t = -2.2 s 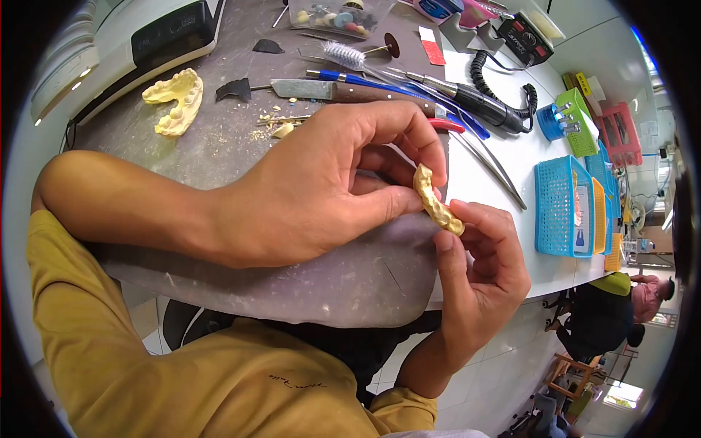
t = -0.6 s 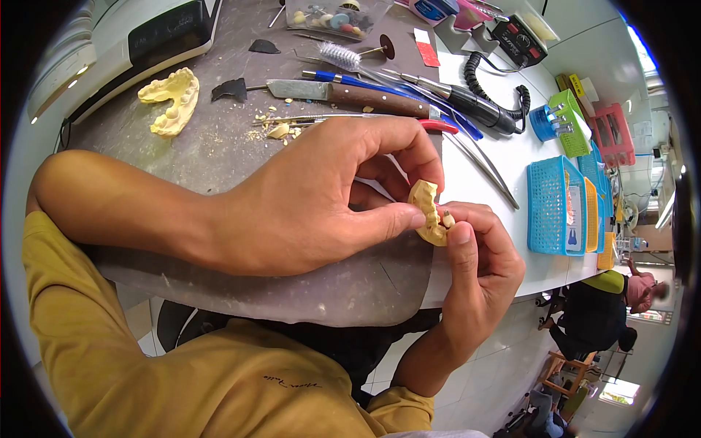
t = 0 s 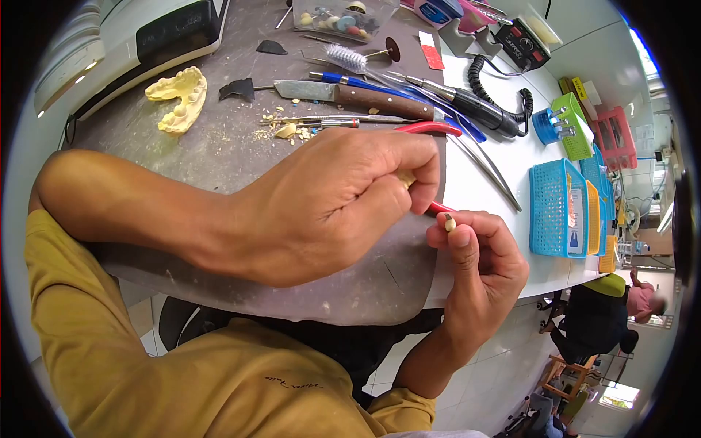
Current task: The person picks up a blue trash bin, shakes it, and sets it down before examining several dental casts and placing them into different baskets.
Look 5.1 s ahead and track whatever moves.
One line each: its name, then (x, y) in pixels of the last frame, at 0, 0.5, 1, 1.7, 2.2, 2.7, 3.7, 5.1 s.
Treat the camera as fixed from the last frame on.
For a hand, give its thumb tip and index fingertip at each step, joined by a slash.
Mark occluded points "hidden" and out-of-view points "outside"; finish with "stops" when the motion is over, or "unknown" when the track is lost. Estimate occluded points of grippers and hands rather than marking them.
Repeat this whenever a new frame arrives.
yellow partial dental cast with tooth socket: (406, 178) (384, 183) (384, 179) (386, 184) (386, 186) (386, 189) (394, 193) (429, 197)
small tooth piece: (450, 222) (436, 217) (440, 215) (442, 219) (443, 221) (436, 226) (439, 222) hidden
left hand: (401, 205)/(408, 198) (416, 215)/(413, 205) (425, 213)/(415, 205) (421, 219)/(406, 206) (424, 217)/(405, 205) (422, 216)/(406, 206) (404, 215)/(411, 201) (419, 220)/(434, 181)
right hand: (451, 220)/(446, 215) (448, 210)/(430, 213) (457, 215)/(438, 219) (442, 223)/(446, 222) (436, 224)/(451, 216) (435, 225)/(448, 216) (433, 228)/(453, 212) (427, 223)/(445, 201)

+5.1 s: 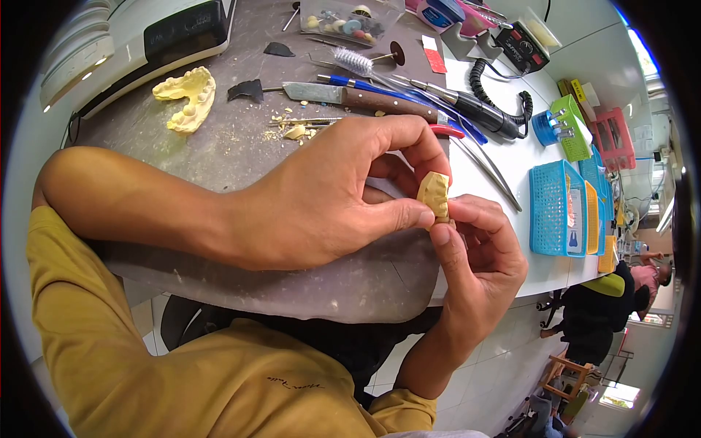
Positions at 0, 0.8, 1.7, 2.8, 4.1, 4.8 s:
yellow partial dental cast with tooth socket: (435, 197) (441, 192) (458, 193) (435, 207) (418, 208) (430, 213)
left hand: (426, 219)/(440, 181) (440, 198)/(446, 160) (411, 153)/(445, 100) (414, 224)/(443, 197) (408, 216)/(424, 198) (435, 186)/(444, 179)
right hand: (433, 222)/(450, 201) (432, 224)/(459, 199) (472, 217)/(472, 196) (459, 217)/(465, 188) (430, 225)/(449, 197) (440, 223)/(455, 197)

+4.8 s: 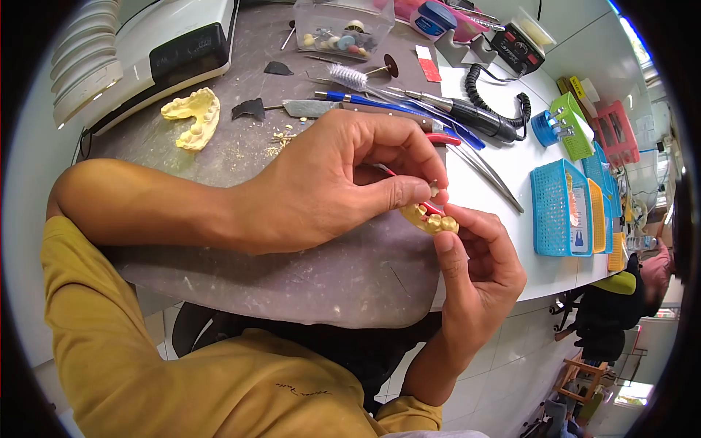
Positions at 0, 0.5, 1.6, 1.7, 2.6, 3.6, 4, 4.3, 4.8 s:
small tooth piece: (434, 191) (433, 196) (427, 214) (427, 214) hidden hidden hidden hidden (437, 226)
left hand: (427, 193)/(436, 185) (428, 199)/(435, 186) (410, 219)/(418, 204) (406, 220)/(416, 204) (406, 226)/(416, 204) (408, 233)/(422, 200) (405, 227)/(427, 200) (401, 233)/(431, 207) (411, 245)/(433, 212)

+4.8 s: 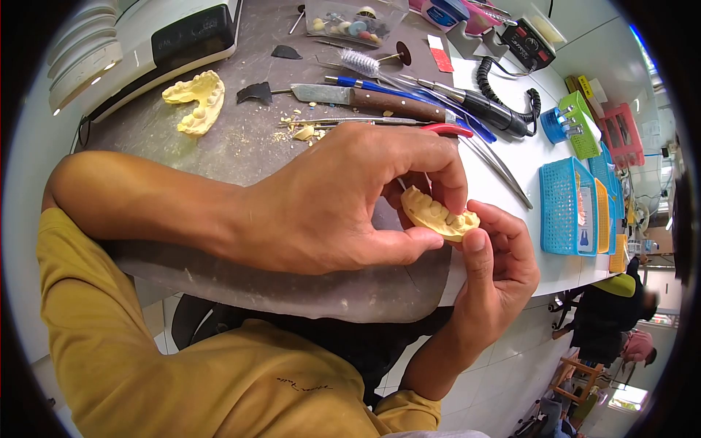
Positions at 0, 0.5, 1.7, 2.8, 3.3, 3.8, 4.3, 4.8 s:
yellow partial dental cast with tooth socket: (438, 215) (440, 208) (440, 205) (626, 230) (598, 209) (589, 200) stops
left hand: (425, 238)/(448, 205) (427, 233)/(446, 194) (436, 235)/(448, 177) (412, 226)/(410, 203) (389, 201)/(364, 189) (386, 207)/(360, 195) (408, 214)/(376, 207) (377, 270)/(407, 242)
right hand: (466, 225)/(476, 201) (459, 228)/(475, 199) (464, 219)/(472, 196) (636, 240)/(635, 237) (609, 214)/(610, 215) (600, 213)/(600, 212) (621, 280)/(613, 279) (616, 260)/(619, 261)

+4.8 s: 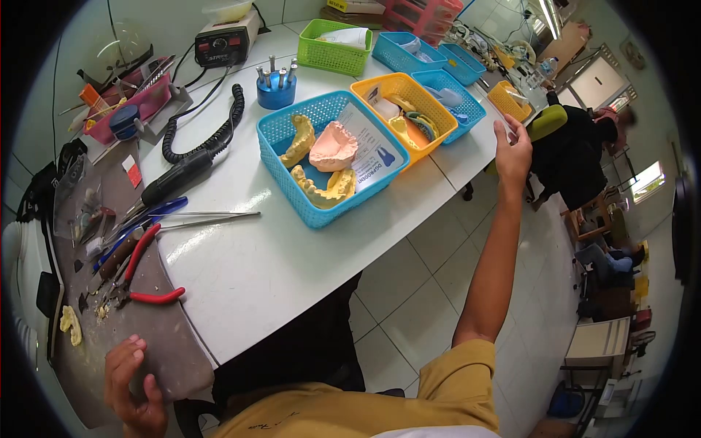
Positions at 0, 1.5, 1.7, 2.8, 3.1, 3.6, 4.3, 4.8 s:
left hand: (143, 372)/(138, 352) (163, 387)/(157, 372) (163, 385)/(156, 370) (163, 374)/(154, 363) (162, 377)/(154, 362) (161, 382)/(154, 362) (164, 383)/(157, 364) (168, 407)/(162, 389)
right hand: (493, 118)/(500, 114) (408, 100)/(414, 95) (411, 98)/(412, 94) (411, 88)/(418, 84) (473, 416)/(408, 360) outside outside outside

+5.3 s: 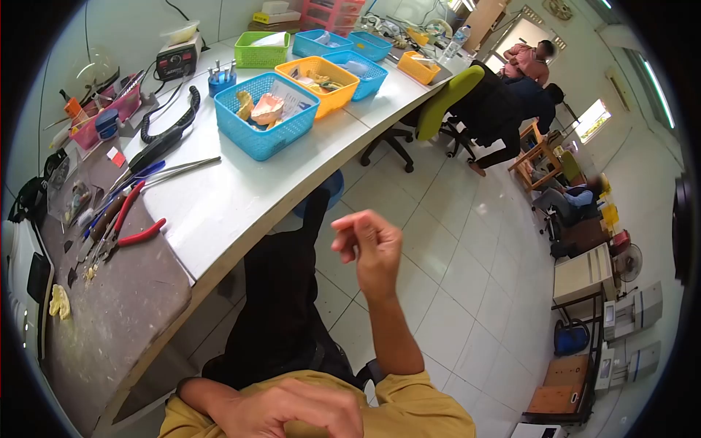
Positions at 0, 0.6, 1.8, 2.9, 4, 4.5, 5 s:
blue plastic basket with papers: (358, 72) (358, 72) (358, 72) (358, 72) (351, 65) (370, 58) (361, 68)
left hand: outside outside (160, 401)/(153, 381) (126, 320)/(125, 312) (123, 313)/(122, 301) (123, 308)/(118, 297) (119, 308)/(115, 295)
right hand: (355, 211)/(336, 220) (310, 282)/(301, 293) (264, 73)/(275, 67) (260, 81)/(268, 80) (354, 92)/(363, 78) (377, 90)/(382, 80) (367, 91)/(375, 79)

